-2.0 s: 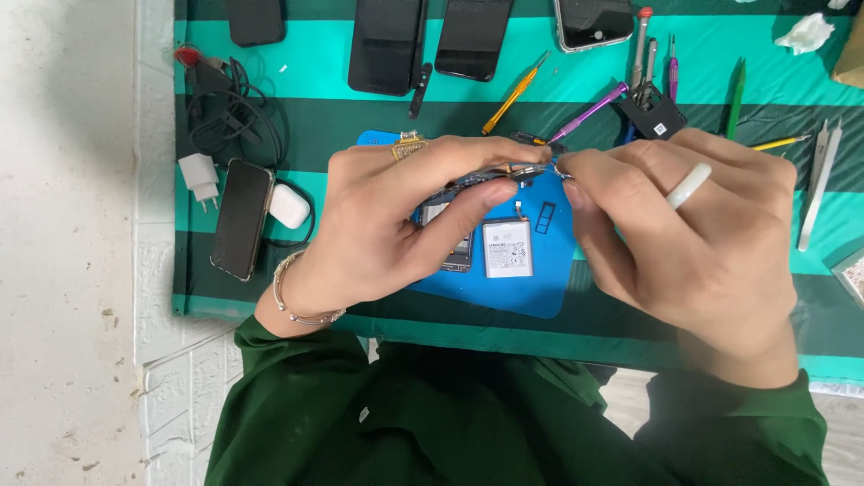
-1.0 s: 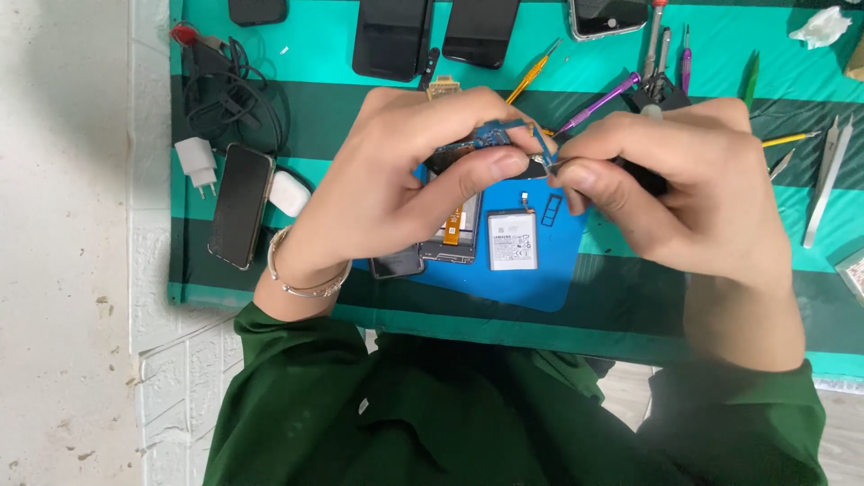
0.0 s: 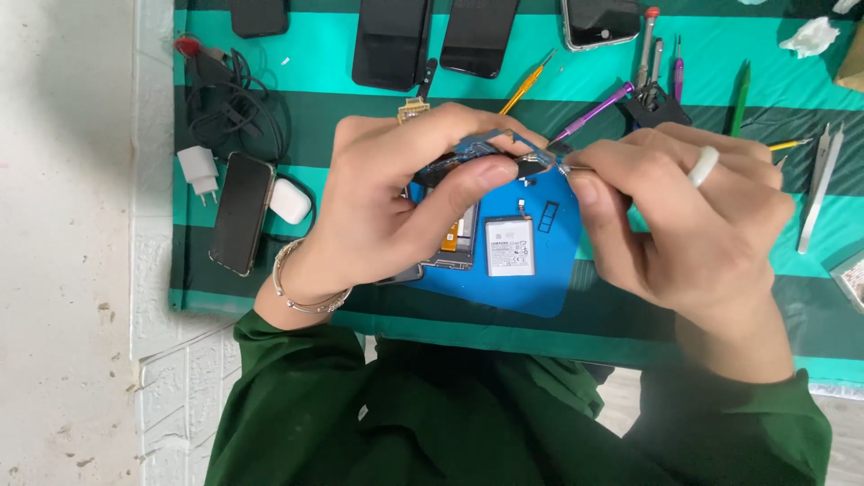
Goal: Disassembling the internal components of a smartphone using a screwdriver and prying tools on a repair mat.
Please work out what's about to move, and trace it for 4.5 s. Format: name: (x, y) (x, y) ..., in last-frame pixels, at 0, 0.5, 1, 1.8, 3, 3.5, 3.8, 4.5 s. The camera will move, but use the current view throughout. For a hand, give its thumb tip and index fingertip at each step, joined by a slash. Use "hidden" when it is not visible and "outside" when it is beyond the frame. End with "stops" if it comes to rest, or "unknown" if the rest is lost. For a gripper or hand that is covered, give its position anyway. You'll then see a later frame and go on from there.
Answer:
blue phone circuit board: (489, 150) (499, 173) (489, 167) (499, 176) (506, 164) (502, 159) (509, 162) (512, 186)
black-handled metal prying blade: (575, 169) (567, 178) (556, 181) (609, 191) (610, 169) (568, 159) (582, 165) (582, 165)
left hand: (504, 169)/(524, 145) (515, 195)/(527, 160) (508, 195)/(521, 158) (519, 201)/(538, 164) (530, 190)/(543, 148) (525, 188)/(543, 140) (530, 188)/(548, 144) (536, 212)/(552, 151)
right hand: (574, 186)/(583, 162) (562, 198)/(577, 172) (555, 197)/(563, 177) (579, 189)/(585, 179) (571, 177)/(577, 162) (565, 176)/(578, 152) (571, 183)/(592, 164) (578, 171)/(601, 157)

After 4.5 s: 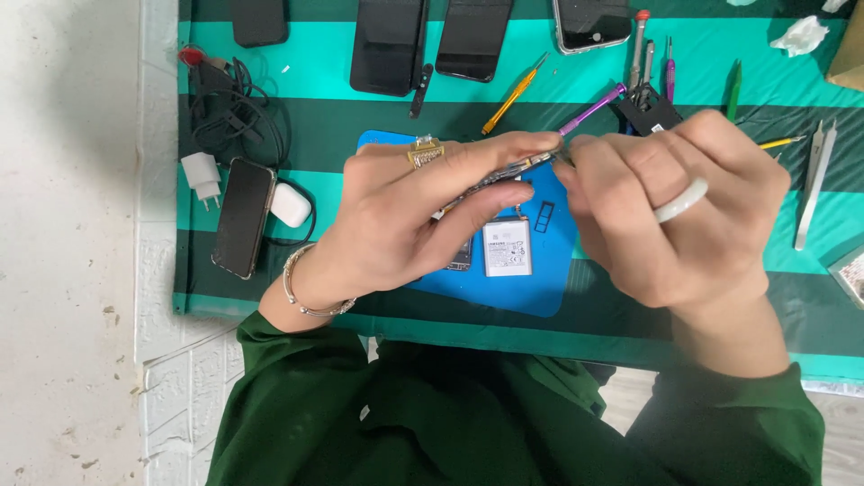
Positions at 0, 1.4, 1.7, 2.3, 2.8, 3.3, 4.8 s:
blue phone circuit board: (497, 178) (510, 182) (509, 172) (497, 148) (492, 149) (502, 163) (512, 201)
black-handled metal prying blade: (564, 157) (602, 178) (594, 178) (612, 155) (607, 155) (608, 162) (634, 194)
left hand: (521, 203)/(534, 142) (523, 208)/(542, 158) (504, 190)/(540, 153) (494, 166)/(519, 134) (493, 173)/(523, 141) (503, 186)/(527, 153) (501, 230)/(510, 193)
right hand: (560, 162)/(583, 149) (557, 194)/(567, 181) (586, 187)/(577, 161) (565, 174)/(574, 141) (560, 163)/(570, 155) (562, 163)/(574, 175) (572, 209)/(586, 156)

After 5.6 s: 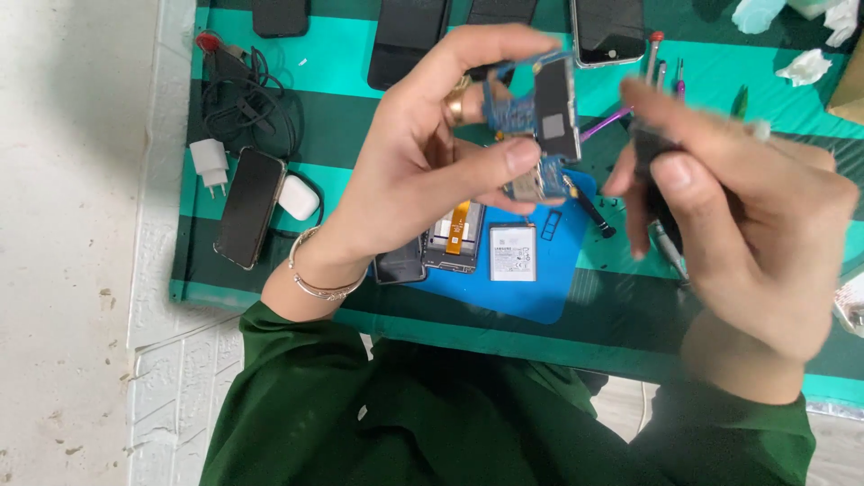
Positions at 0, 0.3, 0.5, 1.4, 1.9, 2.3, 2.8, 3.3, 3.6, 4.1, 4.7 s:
blue phone circuit board: (540, 124) (547, 130) (551, 121) (564, 152) (565, 149) (584, 173) (580, 221) (595, 210) (599, 204) (589, 209) (604, 245)
black-handled metal prying blade: (656, 178) (645, 233) (652, 210) (656, 182) (633, 192) (721, 178) (663, 221) (649, 245) (681, 230) (674, 235) (631, 259)
left hand: (531, 154)/(538, 53) (519, 129)/(515, 81) (531, 138)/(500, 93) (555, 181)/(546, 141) (555, 173)/(555, 129) (561, 181)/(567, 128) (565, 235)/(564, 213) (556, 251)/(568, 225) (559, 239)/(573, 222) (559, 239)/(579, 225) (562, 249)/(586, 244)
right hand: (668, 160)/(628, 88) (663, 187)/(657, 198) (661, 185)/(639, 184) (612, 169)/(617, 175) (626, 149)/(613, 199) (706, 175)/(690, 177) (661, 231)/(660, 199) (660, 241)/(658, 211) (649, 230)/(657, 198) (633, 224)/(636, 214) (632, 275)/(641, 250)

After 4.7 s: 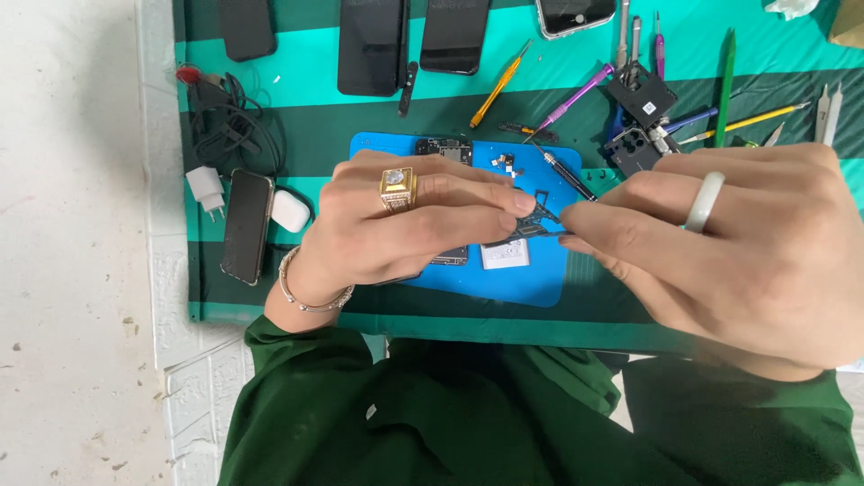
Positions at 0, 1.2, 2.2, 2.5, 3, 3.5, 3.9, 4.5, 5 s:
blue phone circuit board: (524, 224) (520, 211) (503, 204) (501, 205) (499, 200) (488, 176) (482, 157) (479, 175) (476, 173)
black-handled metal prying blade: (567, 235) hidden (586, 304) (579, 312) (578, 299) (562, 281) (547, 275) (641, 172) (602, 215)
left hand: (479, 234)/(509, 225) (483, 232)/(487, 216) (454, 214)/(474, 197) (442, 226)/(469, 206) (448, 208)/(466, 191) (462, 192)/(453, 128) (461, 180)/(444, 98) (491, 216)/(444, 118) (479, 235)/(439, 148)
right hand: (568, 252)/(577, 224) (555, 239)/(591, 216) (540, 235)/(551, 217) (542, 231)/(542, 220) (535, 231)/(550, 207) (523, 230)/(543, 199) (524, 208)/(532, 189) (540, 149)/(552, 145) (503, 202)/(505, 111)

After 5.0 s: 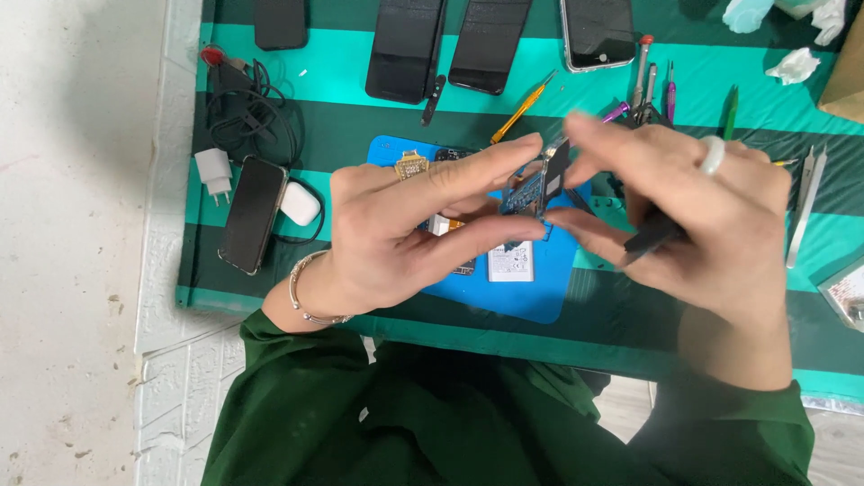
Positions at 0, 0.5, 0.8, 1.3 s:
blue phone circuit board: (536, 185) (537, 182) (536, 175) (563, 184)
black-handled metal prying blade: (651, 236) (624, 260) (630, 256) (651, 269)
left hand: (528, 244)/(517, 156) (526, 213)/(518, 160) (527, 202)/(514, 160) (539, 216)/(533, 184)
right hand: (551, 215)/(572, 132) (549, 203)/(580, 146) (549, 198)/(585, 146) (584, 196)/(607, 172)

